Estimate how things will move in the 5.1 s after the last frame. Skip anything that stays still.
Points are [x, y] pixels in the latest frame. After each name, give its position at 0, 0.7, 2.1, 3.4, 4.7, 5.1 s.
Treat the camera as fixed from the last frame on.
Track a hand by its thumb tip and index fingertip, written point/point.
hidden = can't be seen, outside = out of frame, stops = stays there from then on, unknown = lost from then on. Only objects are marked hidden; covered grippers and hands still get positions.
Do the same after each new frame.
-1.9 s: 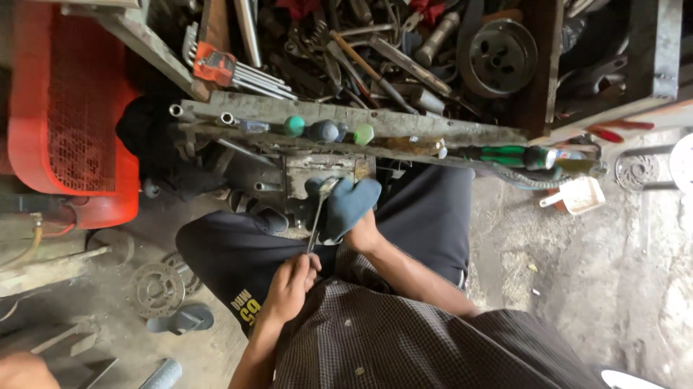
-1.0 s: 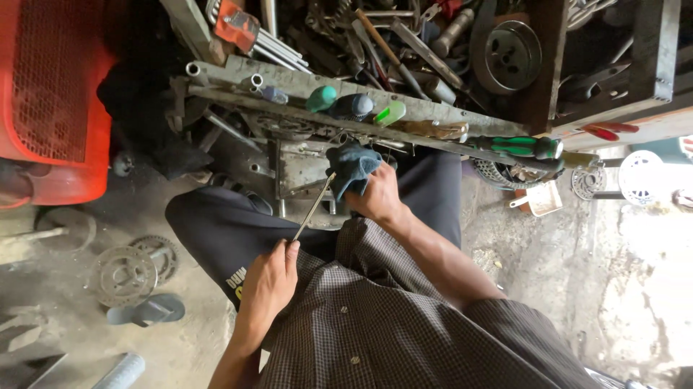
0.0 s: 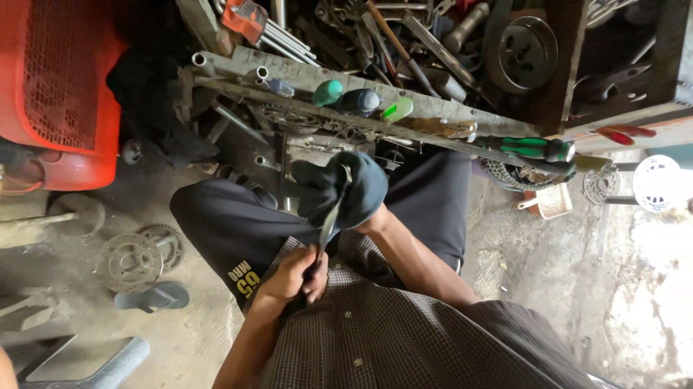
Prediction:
silver combination wrench: [329, 223] [309, 216] [313, 210] [279, 204] [238, 211] [251, 205]
dark blue-grey rag: [344, 190] [348, 165] [324, 180] [304, 223] [322, 227] [314, 210]
left hand: [311, 246]/[314, 275] [297, 225]/[299, 238] [300, 234]/[314, 256] [277, 191]/[284, 191] [164, 206]/[201, 212] [189, 199]/[231, 208]
right hand: [317, 202]/[334, 166] [344, 177]/[339, 172] [316, 194]/[313, 176] [307, 239]/[298, 228] [324, 225]/[317, 222] [324, 230]/[316, 226]

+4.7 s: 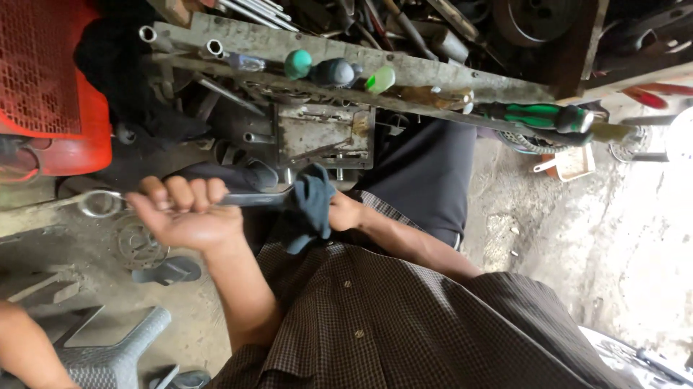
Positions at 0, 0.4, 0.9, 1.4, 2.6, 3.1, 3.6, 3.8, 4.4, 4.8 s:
silver combination wrench: [206, 200] [218, 193] [212, 191] [207, 195] [248, 184] [252, 185] [262, 190] [264, 185] [283, 177] [319, 150]
dark blue-grey rag: [306, 207] [295, 190] [316, 196] [320, 191] [311, 214] [323, 211] [322, 209] [321, 210] [308, 187] [315, 177]
left hand: [124, 199]/[164, 203] [147, 191]/[196, 198] [144, 197]/[191, 198] [135, 206]/[179, 198] [176, 177]/[233, 188] [181, 159]/[233, 185] [173, 142]/[219, 154] [180, 135]/[228, 149] [246, 216]/[238, 210] [282, 209]/[284, 204]
right hand: [308, 205]/[300, 202] [306, 211]/[297, 208] [318, 195]/[311, 190] [319, 188]/[310, 187] [317, 222]/[312, 222] [328, 229]/[319, 222] [318, 219]/[314, 213] [322, 227]/[314, 217] [303, 197]/[292, 186] [314, 176]/[310, 171]

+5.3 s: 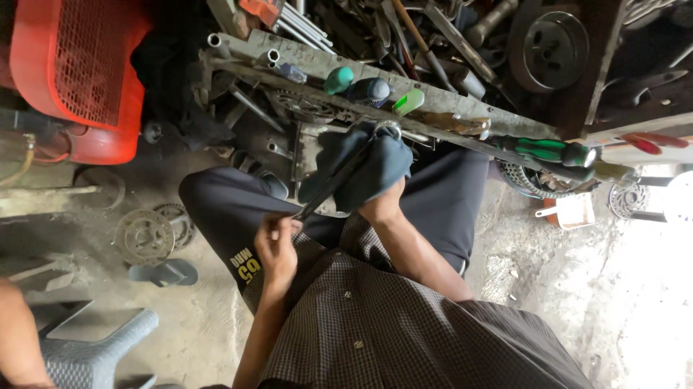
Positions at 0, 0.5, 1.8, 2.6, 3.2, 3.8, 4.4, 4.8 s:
silver combination wrench: [336, 179] [263, 218] [274, 162] [309, 162] [338, 147] [351, 187] [356, 194] [359, 200]
dark blue-grey rag: [360, 170] [356, 158] [326, 223] [325, 194] [331, 180] [358, 185] [372, 156] [389, 150]
left hand: [288, 220]/[291, 220] [198, 242]/[198, 238] [283, 168]/[285, 164] [308, 157]/[304, 151] [298, 221]/[300, 219] [307, 227]/[317, 223] [306, 241]/[316, 253] [315, 246]/[320, 262]
right hand: [374, 148]/[361, 148] [349, 165]/[348, 153] [336, 211]/[328, 211] [320, 178]/[308, 178] [348, 151]/[332, 151] [378, 144]/[362, 151] [420, 106]/[387, 99] [401, 119]/[397, 140]

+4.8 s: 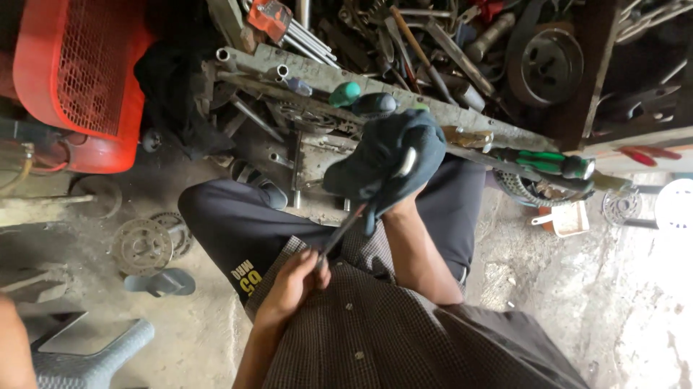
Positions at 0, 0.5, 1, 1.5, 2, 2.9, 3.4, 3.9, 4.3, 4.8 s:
silver combination wrench: [360, 211] [306, 214] [262, 223] [301, 208] [307, 194] [289, 187] [278, 190] [301, 197] [291, 200] [306, 206]
dark blue-grey rag: [390, 162] [368, 170] [364, 196] [334, 210] [345, 201] [346, 189] [340, 184] [361, 189] [434, 176] [371, 114]
left hand: [315, 257]/[320, 272] [239, 233]/[250, 228] [190, 211]/[205, 216] [273, 186]/[274, 193] [299, 196]/[296, 190] [264, 190]/[262, 184] [248, 189]/[247, 181] [293, 193]/[290, 190] [283, 194]/[280, 192] [294, 190]/[294, 189]
right hand: [401, 132]/[397, 152] [368, 171]/[368, 165] [362, 221]/[357, 179] [317, 207]/[322, 210] [326, 196]/[332, 201] [354, 176]/[348, 173] [340, 196]/[335, 201] [366, 202]/[363, 184] [375, 181]/[395, 156] [381, 139]/[396, 110]

